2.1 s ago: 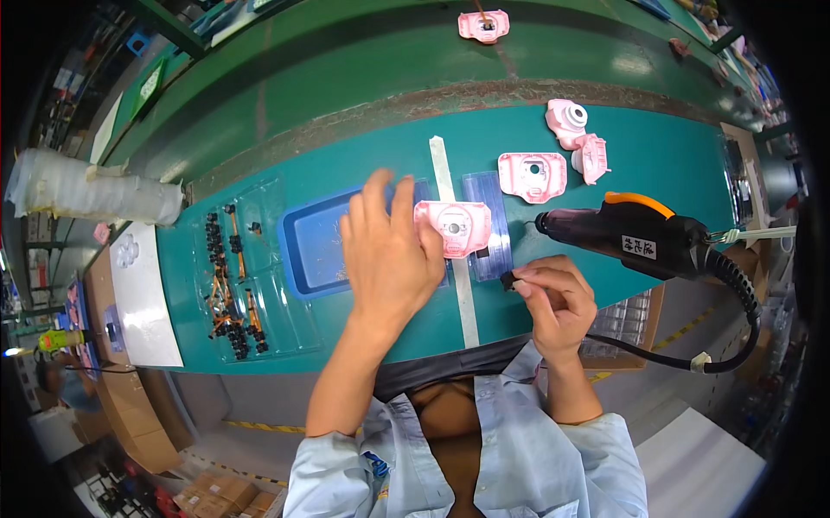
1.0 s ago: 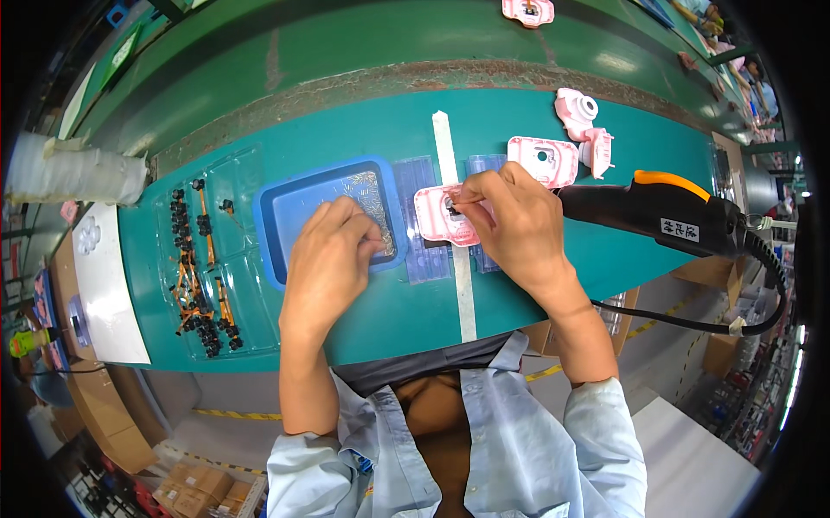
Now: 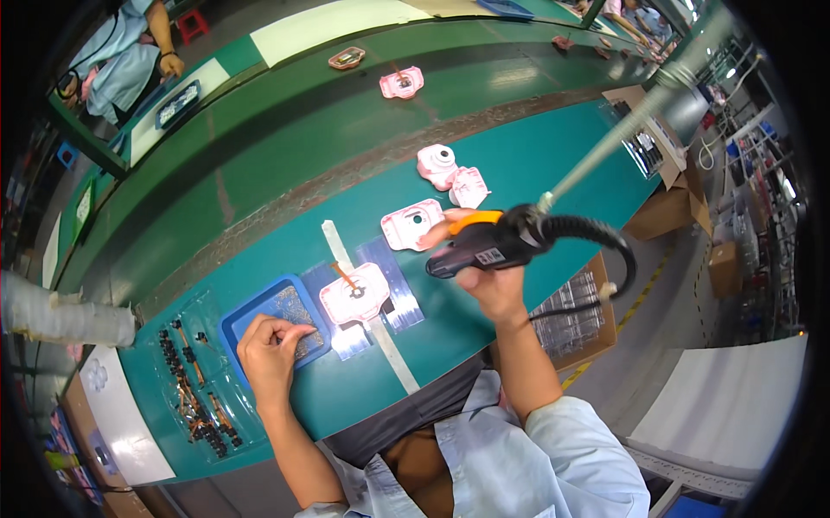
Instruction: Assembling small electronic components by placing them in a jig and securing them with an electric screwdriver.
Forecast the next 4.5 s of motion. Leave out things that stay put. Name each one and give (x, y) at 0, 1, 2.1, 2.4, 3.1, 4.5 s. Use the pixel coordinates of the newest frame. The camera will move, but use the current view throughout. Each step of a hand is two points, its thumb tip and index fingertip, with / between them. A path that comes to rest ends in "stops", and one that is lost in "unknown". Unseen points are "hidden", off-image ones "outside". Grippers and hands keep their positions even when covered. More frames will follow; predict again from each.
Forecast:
black and orange electric screwdriver: (482, 245) (295, 285) (307, 268) (329, 260) (251, 291) (375, 250)
left hand: (301, 328)/(292, 331) (365, 301)/(346, 305) (333, 307)/(323, 306) (351, 307)/(340, 305) (365, 308)/(352, 307) (355, 328)/(331, 286)
right hand: (445, 274)/(458, 209) (409, 314)/(367, 216) (352, 275)/(333, 226) (347, 266)/(328, 234) (390, 316)/(352, 244) (484, 240)/(453, 157)

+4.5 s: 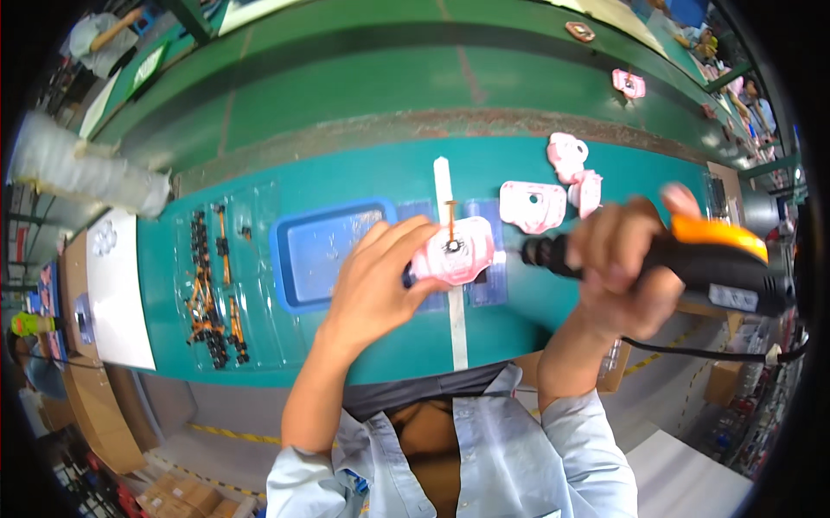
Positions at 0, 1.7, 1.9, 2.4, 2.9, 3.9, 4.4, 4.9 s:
black and orange electric screwdriver: (674, 263) (638, 286) (624, 266) stops
pink toy camera shell: (454, 251) (513, 41) stops
black camera module with orange ribbon: hidden hidden hidden (302, 268) (428, 297) (465, 272) (454, 251) (452, 247)
left hand: (433, 284)/(430, 231) (346, 260)/(338, 228) (231, 257)/(229, 235) (305, 278)/(302, 263) (436, 316)/(433, 288) (367, 275)/(369, 263) (370, 276)/(374, 274) (369, 264)/(374, 258)
right hand: (663, 273)/(662, 180) (598, 293)/(624, 242) (561, 304)/(577, 284) (437, 324)/(444, 297) (445, 309)/(436, 276) (485, 280)/(482, 274) (473, 247)/(471, 245) (468, 238)/(476, 240)

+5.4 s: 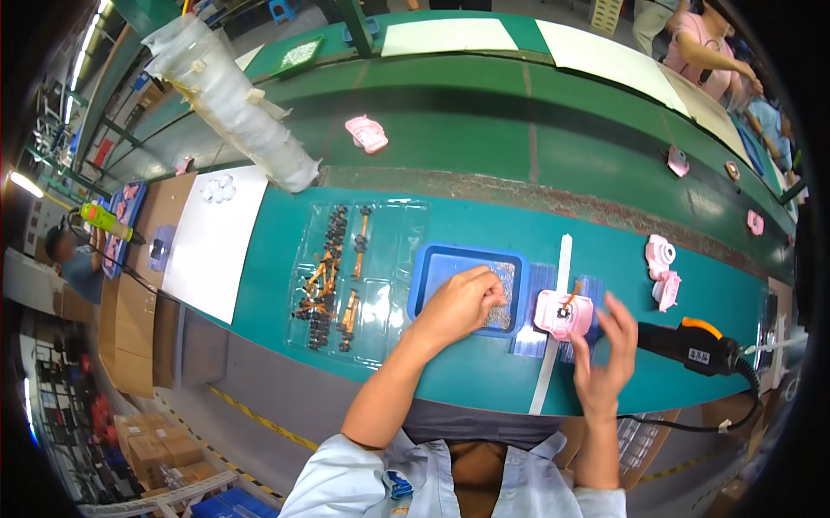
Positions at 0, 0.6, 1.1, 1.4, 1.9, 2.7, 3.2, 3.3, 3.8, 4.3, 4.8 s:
black and orange electric screwdriver: (685, 346) (689, 328) (709, 331) (686, 321) (681, 315) (684, 314) (674, 302) (670, 302) (673, 334) (674, 343) (670, 306)
left hand: (492, 300)/(494, 299) (494, 290)/(492, 289) (524, 307)/(527, 305) (538, 313)/(541, 310) unknown
right hand: (578, 336)/(593, 318) (659, 330)/(677, 281) (693, 338)/(722, 288) (657, 351)/(693, 298) (639, 342)/(674, 296) (644, 313)/(669, 270) (606, 300)/(631, 274) (608, 296)/(629, 275) (659, 330)/(675, 294) (646, 341)/(672, 288) (613, 299)/(642, 257)

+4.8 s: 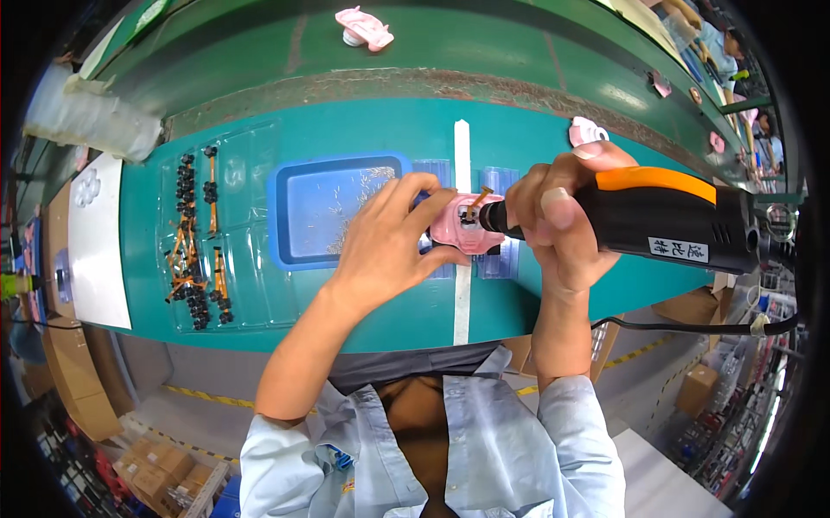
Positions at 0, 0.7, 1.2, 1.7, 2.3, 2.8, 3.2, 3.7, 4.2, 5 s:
black and orange electric screwdriver: (635, 218) (618, 180) (703, 257) (687, 243) (649, 254) stops
pink toy camera shell: (466, 221) (468, 222) (525, 36) (535, 4) stops
pink toy camera shell: (364, 28) (364, 28) (364, 28) (466, 51) (483, 231) (468, 219) stops
black camera module with orange ribbon: (468, 216) (468, 216) (511, 39) hidden hidden hidden hidden hidden hidden hidden
black camera module with orange ribbon: hidden hidden hidden hidden hidden hidden hidden hidden (456, 250) (509, 260)
left hand: (456, 254)/(456, 200) (451, 253)/(452, 202) (508, 71)/(478, 32) (425, 44)/(432, 43) (497, 204)/(507, 206) (327, 180)/(334, 155) (208, 161)/(208, 154) (168, 161)/(157, 152) (442, 232)/(447, 238) (366, 230)/(372, 222)
right hand: (536, 202)/(576, 139) (509, 187)/(525, 144) (654, 260)/(660, 194) (620, 243)/(642, 181) (585, 258)/(638, 212) (549, 296)/(581, 276) (524, 296)/(536, 282) (520, 296)/(530, 285) (467, 272)/(481, 239) (512, 269)/(515, 263)

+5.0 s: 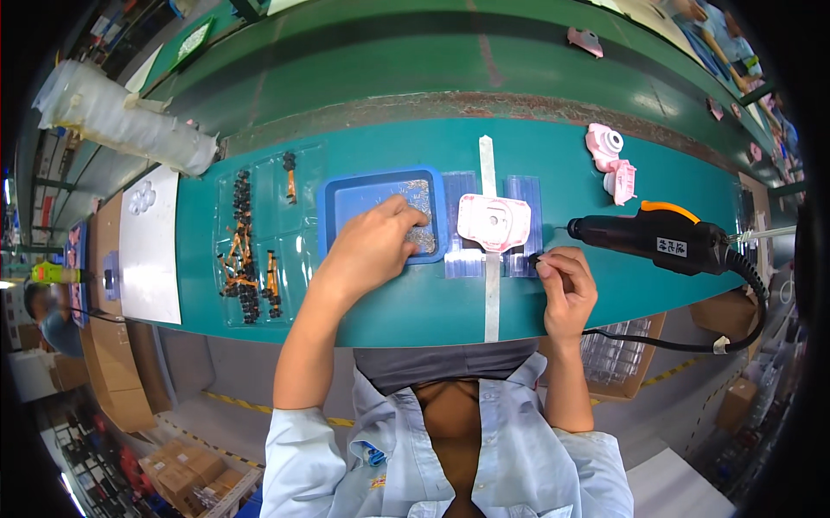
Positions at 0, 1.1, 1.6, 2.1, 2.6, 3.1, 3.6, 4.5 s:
black and orange electric screwdriver: (652, 240) (652, 240) (652, 240) (652, 240) (648, 230) (668, 213) (662, 192) (644, 187)
black camera module with orange ribbon: (536, 259) (492, 220) (485, 215) (493, 218) stops
left hand: (405, 234)/(411, 226) (407, 221)/(411, 217) (403, 224)/(400, 225) (401, 213)/(399, 212) (402, 213)/(397, 211) (419, 207)/(418, 202) (481, 214)/(480, 207) (453, 200)/(455, 191)
right hand: (539, 267)/(541, 262) (503, 217)/(504, 218) (499, 213)/(504, 216) (509, 267)/(528, 261) (589, 239)/(626, 193) (585, 220)/(614, 170) (646, 228)/(653, 141) (575, 202)/(594, 141)

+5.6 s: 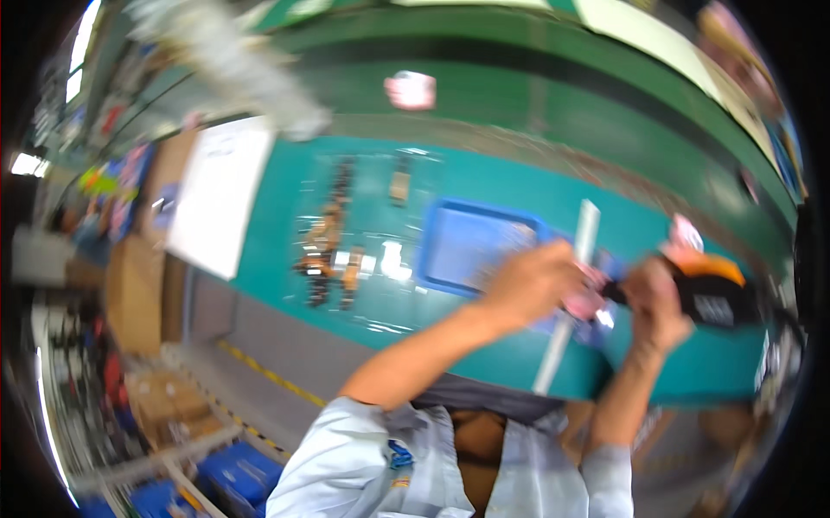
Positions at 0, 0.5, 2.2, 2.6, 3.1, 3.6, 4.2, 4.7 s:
black and orange electric screwdriver: (694, 293) (701, 338) (681, 275) (740, 375) (726, 379) (725, 367) stops
pink toy camera shell: (584, 293) (584, 293) (571, 287) (599, 135) (634, 87) stops
pink toy camera shell: (410, 89) (410, 89) (410, 89) (410, 89) (513, 104) (538, 87) (609, 312) (605, 306)
black camera module with orange ribbon: (573, 284) (573, 284) (573, 284) (593, 133) hidden hidden hidden hidden
left hand: (575, 286)/(583, 283) (582, 294)/(576, 292) (549, 309)/(566, 269) (591, 159)/(575, 118) (478, 129)/(488, 92) (509, 90)/(497, 76) (535, 262)/(551, 243) (524, 259)/(544, 234)
right hand: (657, 286)/(671, 259) (703, 330)/(710, 285) (629, 274)/(649, 227) (698, 398)/(727, 326) (651, 354)/(696, 318) (607, 354)/(647, 351) (556, 324)/(574, 313) (560, 316)/(567, 309)

